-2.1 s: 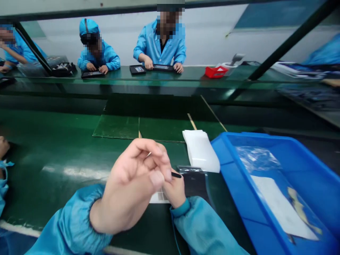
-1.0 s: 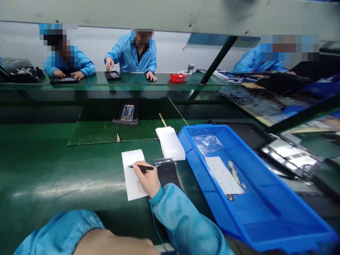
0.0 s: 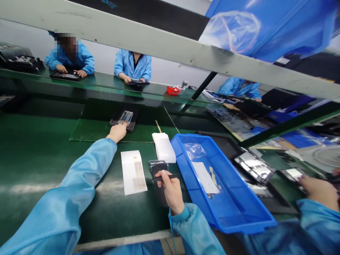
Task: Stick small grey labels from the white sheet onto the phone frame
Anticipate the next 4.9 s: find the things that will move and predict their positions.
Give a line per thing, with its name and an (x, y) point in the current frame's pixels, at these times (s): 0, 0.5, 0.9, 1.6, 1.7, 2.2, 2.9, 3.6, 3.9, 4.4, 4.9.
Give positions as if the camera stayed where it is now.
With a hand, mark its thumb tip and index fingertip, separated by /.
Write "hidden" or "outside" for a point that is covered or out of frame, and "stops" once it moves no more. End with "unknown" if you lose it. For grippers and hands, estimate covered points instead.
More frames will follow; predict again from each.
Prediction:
black tweezers: (165, 177) (165, 171) (161, 176) (151, 177) (151, 177) (151, 176) (155, 174) (154, 174) (156, 174) (149, 170) (119, 161)
black tray with phone frame: (125, 118) (101, 126) (102, 142) (108, 185) stops
small grey label: hidden hidden hidden hidden hidden hidden hidden hidden (141, 176) (131, 175) (104, 169)
left hand: (124, 129)/(125, 126) (83, 131)/(78, 126) unknown
right hand: (162, 170)/(156, 176) (154, 170)/(156, 171) (149, 175)/(148, 174) (141, 178)/(141, 177) (141, 178)/(141, 177) (141, 177)/(141, 176) (145, 175)/(146, 174) (144, 175)/(146, 173) (146, 174)/(147, 173) (137, 171)/(139, 171) (108, 164)/(112, 163)

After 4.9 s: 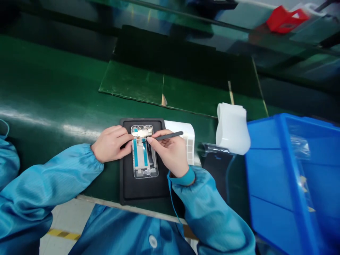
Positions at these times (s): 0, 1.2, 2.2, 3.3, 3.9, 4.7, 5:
black tweezers: (165, 137) (162, 137) (162, 136) (161, 137) (168, 136) (172, 134) (198, 143)
black tray with phone frame: (143, 159) (143, 159) (143, 159) (143, 159) (143, 159) (145, 160) (99, 145)
left hand: (131, 141)/(134, 139) (132, 140)/(134, 139) (132, 140)/(135, 137) (135, 146)/(139, 141) (134, 152)/(140, 144) (122, 134)/(121, 122) (88, 116)/(89, 102)
right hand: (148, 137)/(153, 136) (145, 136)/(150, 136) (145, 137)/(149, 137) (145, 137)/(149, 137) (150, 135)/(155, 134) (156, 132)/(159, 132) (178, 143)/(178, 138)

